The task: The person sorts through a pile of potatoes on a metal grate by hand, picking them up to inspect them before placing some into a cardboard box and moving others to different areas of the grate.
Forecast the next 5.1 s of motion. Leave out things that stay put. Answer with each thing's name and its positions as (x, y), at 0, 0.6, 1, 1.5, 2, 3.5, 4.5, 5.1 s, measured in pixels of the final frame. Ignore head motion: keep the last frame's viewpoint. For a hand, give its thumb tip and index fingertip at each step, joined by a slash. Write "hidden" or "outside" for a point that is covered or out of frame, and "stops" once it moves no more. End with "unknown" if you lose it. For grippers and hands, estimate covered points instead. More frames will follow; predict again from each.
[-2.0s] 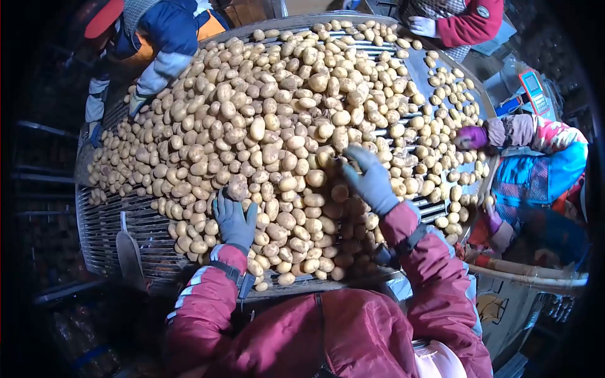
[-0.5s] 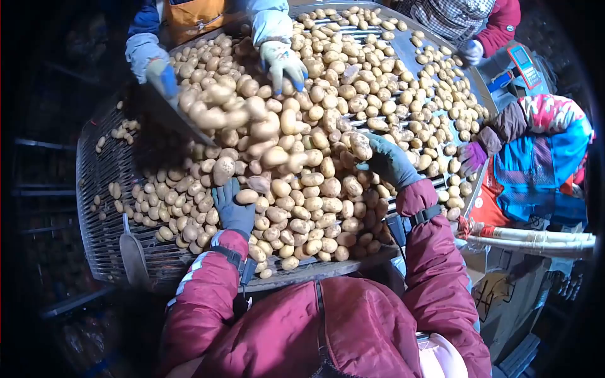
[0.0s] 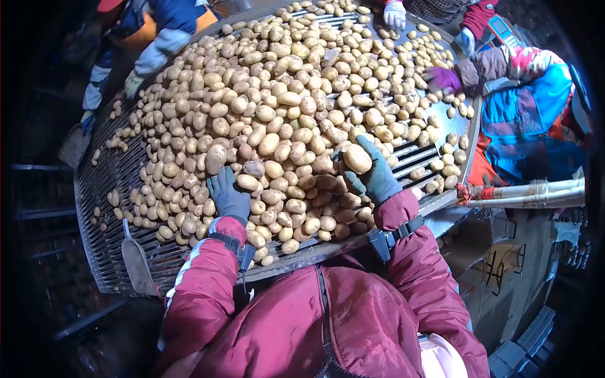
oval yellow potato: hidden hidden (297, 143) (282, 139) (370, 219) (409, 309) hidden hidden
small reddish-brown potato: (246, 151) (246, 151) (246, 151) (246, 151) (261, 178) hidden hidden hidden
left hand: (243, 188)/(228, 167) (245, 188)/(228, 166) (246, 191)/(232, 174) (256, 182)/(245, 169) (270, 185)/(255, 165) (287, 210)/(287, 187) (285, 213)/(282, 189) (288, 212)/(283, 189)
right hand: (364, 143)/(348, 151) (468, 231)/(467, 223) (296, 161)/(294, 147) (286, 138)/(285, 130) (366, 197)/(355, 193) (419, 299)/(420, 297) (462, 246)/(466, 239) (361, 138)/(369, 128)

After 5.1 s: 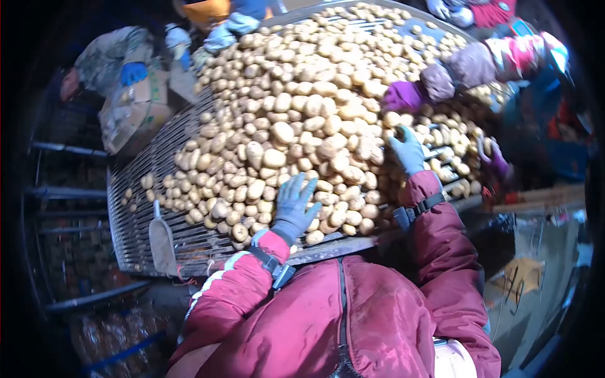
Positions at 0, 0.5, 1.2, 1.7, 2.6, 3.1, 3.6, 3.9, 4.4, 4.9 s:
oval tan potato: hidden (387, 145) (361, 222) (345, 241) (412, 272) hidden hidden hidden hidden hidden
round pale potato: hidden (285, 130) (280, 159) (316, 201) (408, 247) (472, 268) hidden hidden hidden hidden
large elongated potato: (254, 160) (254, 160) (254, 160) (254, 160) (254, 160) (254, 160) (254, 160) (250, 171) (290, 170) (339, 228)
left hand: (316, 204)/(313, 181) (296, 135)/(285, 120) (289, 165)/(283, 147) (324, 209)/(324, 191) (358, 245)/(364, 233) (363, 251)/(368, 241) (297, 220)/(299, 209) (251, 182)/(246, 167) (284, 168)/(286, 164) (268, 198)/(261, 186)
right hand: (389, 137)/(398, 128) (393, 143)/(392, 140) (352, 207)/(345, 208) (336, 214)/(326, 223) (421, 249)/(411, 237) (481, 266)/(483, 261) (384, 212)/(378, 209) (364, 220)/(357, 219) (345, 207)/(337, 204) (334, 210)/(322, 222)

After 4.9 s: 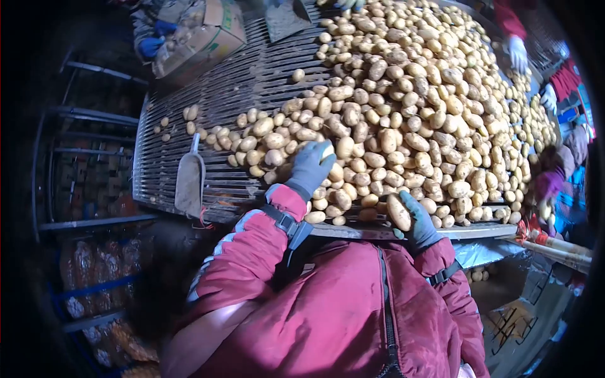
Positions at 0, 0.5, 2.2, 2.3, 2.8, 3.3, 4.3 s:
large elongated potato: (398, 213) (389, 223) hidden hidden hidden hidden hidden
smooth yellow potato: (326, 153) (267, 122) hidden hidden hidden hidden hidden
small yellow potato: hidden hidden hidden hidden (340, 182) (417, 219) hidden
left hand: (334, 161)/(329, 146) (273, 124)/(265, 113) (453, 261)/(452, 256) (448, 254)/(446, 248) (343, 188)/(340, 169) (390, 164)/(384, 142) (427, 155)/(416, 110)
right hand: (405, 193)/(389, 202) (393, 223)/(384, 216) (500, 316)/(500, 308) (501, 283)/(493, 276) (444, 217)/(428, 223) (414, 217)/(410, 210) (450, 163)/(469, 143)

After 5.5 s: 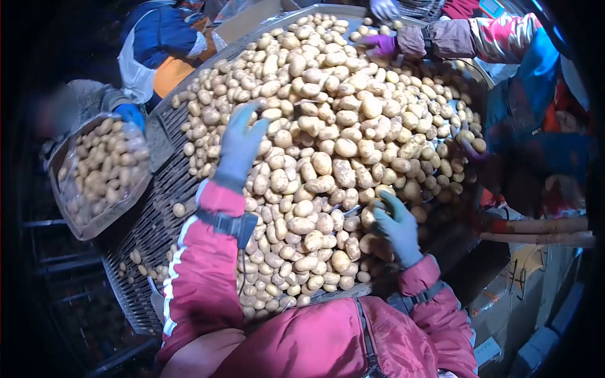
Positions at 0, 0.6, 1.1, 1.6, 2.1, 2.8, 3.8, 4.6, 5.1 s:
round pale potato: hidden hidden hidden hidden hidden hidden hidden (323, 273) (351, 283)
left hand: (263, 123)/(252, 106) (298, 117)/(272, 99) (350, 120)/(333, 95) (384, 192)/(378, 158) (308, 180)/(287, 159) (299, 248)/(271, 230) (209, 241)/(195, 231) (265, 252)/(257, 237) (272, 271)/(260, 254)
right hand: (378, 210)/(384, 193) (347, 164)/(376, 133) (363, 139)/(384, 115) (413, 198)/(421, 178) (383, 257)/(379, 244) (325, 304)/(310, 289) (371, 238)/(364, 230) (316, 259)/(309, 258) (359, 262)/(335, 265)

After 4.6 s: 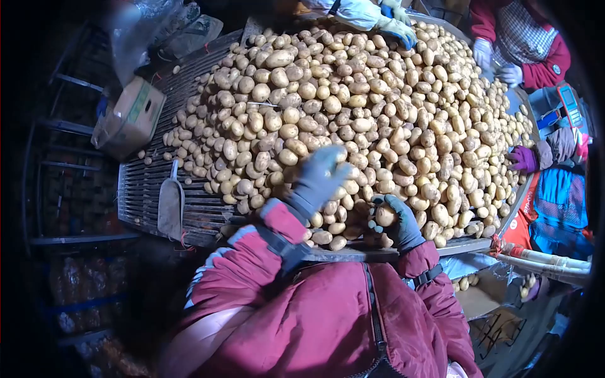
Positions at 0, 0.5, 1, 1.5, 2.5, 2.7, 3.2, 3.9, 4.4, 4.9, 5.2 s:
round pale potato: (385, 215) (406, 234) (441, 282) (460, 328) hidden hidden hidden hidden hidden hidden hidden
oblong pale potato: hidden hidden hidden hidden hidden hidden (417, 227) (388, 217) (382, 202) (398, 218) (421, 255)
large blemished potato: hidden hidden hidden hidden hidden hidden hidden hidden hidden (383, 159) (419, 225)
left hand: (347, 171)/(342, 157) (335, 196)/(335, 174) (412, 241)/(416, 227) (425, 211)/(438, 199) (379, 207)/(386, 190) (331, 165)/(320, 143) (392, 211)/(393, 185) (328, 102)/(325, 86) (339, 120)/(336, 103) (379, 149)/(384, 156) (415, 212)/(417, 205)
right hand: (388, 198)/(377, 198) (424, 215)/(399, 213) (454, 265)/(441, 265) (474, 323)/(470, 317) (421, 219)/(431, 204) (435, 207)/(434, 202) (426, 210)/(418, 204) (392, 196)/(386, 188) (383, 177)/(372, 174) (410, 183)/(389, 183) (436, 222)/(419, 225)

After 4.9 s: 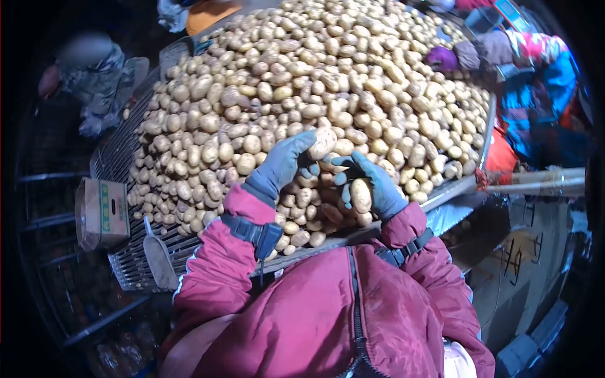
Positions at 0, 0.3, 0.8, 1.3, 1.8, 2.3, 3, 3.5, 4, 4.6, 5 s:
oblong pale potato: (360, 196) (399, 225) (463, 272) hidden hidden hidden hidden hidden hidden hidden hidden
large blemished potato: (321, 143) (385, 195) (472, 253) hidden hidden hidden hidden hidden hidden hidden hidden
small dark brown potato: hidden hidden hidden hidden hidden hidden hidden (245, 102) (394, 176) (457, 278) hidden
left hand: (312, 136)/(323, 138) (375, 183)/(377, 175) (345, 165)/(345, 138) (338, 160)/(330, 136) (308, 170)/(301, 151) (242, 105)/(236, 94) (253, 110)/(250, 101) (252, 106)/(251, 101) (390, 175)/(392, 167) (460, 281)/(463, 271) (397, 234)/(398, 219)
right hand: (359, 156)/(337, 164) (402, 186)/(385, 195) (481, 250)/(469, 246) (513, 275)/(511, 269) (390, 192)/(379, 192) (354, 199)/(346, 199) (350, 201)/(341, 202) (349, 212)/(342, 211) (372, 247)/(362, 245) (401, 275)/(394, 271) (380, 264)/(371, 264)

